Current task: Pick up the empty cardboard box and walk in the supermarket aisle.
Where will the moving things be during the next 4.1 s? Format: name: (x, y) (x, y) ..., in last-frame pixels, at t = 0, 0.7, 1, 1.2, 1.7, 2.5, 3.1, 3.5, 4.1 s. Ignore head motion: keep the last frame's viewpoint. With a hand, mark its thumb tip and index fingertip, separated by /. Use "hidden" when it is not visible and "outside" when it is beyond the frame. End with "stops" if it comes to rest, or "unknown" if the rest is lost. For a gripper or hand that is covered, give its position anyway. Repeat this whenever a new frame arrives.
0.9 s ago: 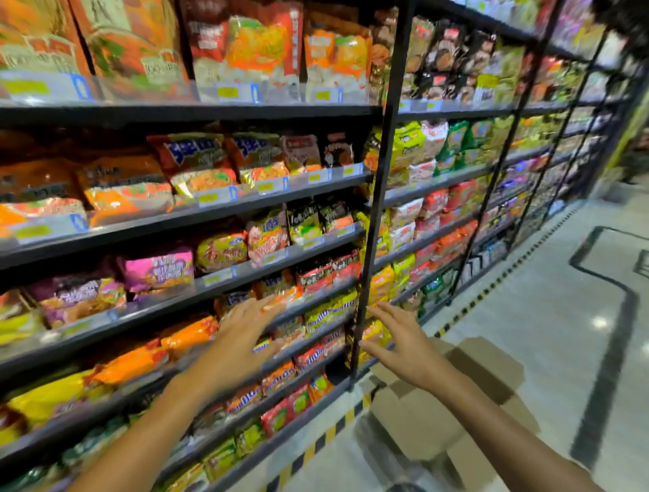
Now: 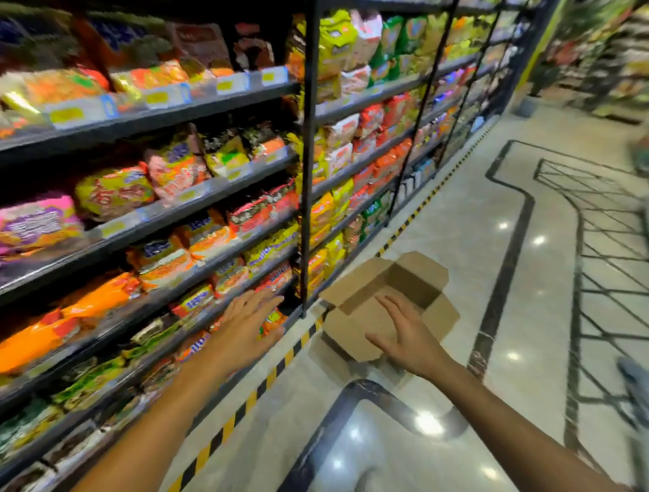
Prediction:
open empty cardboard box: (385, 304) (385, 304) (385, 304) (385, 304) (385, 304) (386, 310) (389, 301) (393, 287) (408, 237)
left hand: (293, 324)/(289, 294) (390, 271)/(389, 258) (379, 259)/(381, 251) (369, 257)/(373, 252) (360, 288)/(362, 283) (345, 312)/(349, 292) (350, 297)/(358, 283) (353, 280)/(362, 268) (362, 228)/(370, 215)
right hand: (372, 328)/(382, 296) (435, 289)/(451, 282) (426, 273)/(442, 275) (415, 270)/(430, 280) (406, 306)/(418, 311) (387, 344)/(410, 342) (398, 337)/(414, 328) (407, 323)/(422, 313) (430, 270)/(445, 257)

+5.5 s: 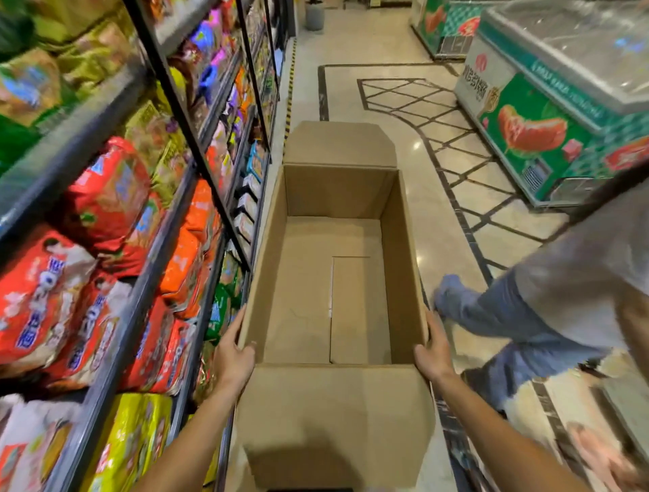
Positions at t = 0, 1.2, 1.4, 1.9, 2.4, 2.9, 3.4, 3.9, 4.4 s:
open empty cardboard box: (333, 284) (379, 137) (392, 119) (419, 90) (459, 75) (488, 64) (493, 70) (483, 104) (476, 132)
left hand: (252, 349)/(245, 310) (326, 149)/(326, 130) (343, 129)/(343, 111) (378, 94)/(378, 80) (421, 78)/(421, 65) (461, 65)/(459, 53) (472, 74)/(468, 65) (471, 106)/(464, 104) (465, 142)/(459, 138)
right hand: (416, 347)/(418, 308) (423, 169)/(431, 149) (435, 145)/(441, 127) (456, 107)/(462, 93) (491, 92)/(499, 80) (526, 79)/(529, 68) (531, 82)/(529, 75) (515, 119)/(513, 113) (505, 143)/(504, 138)

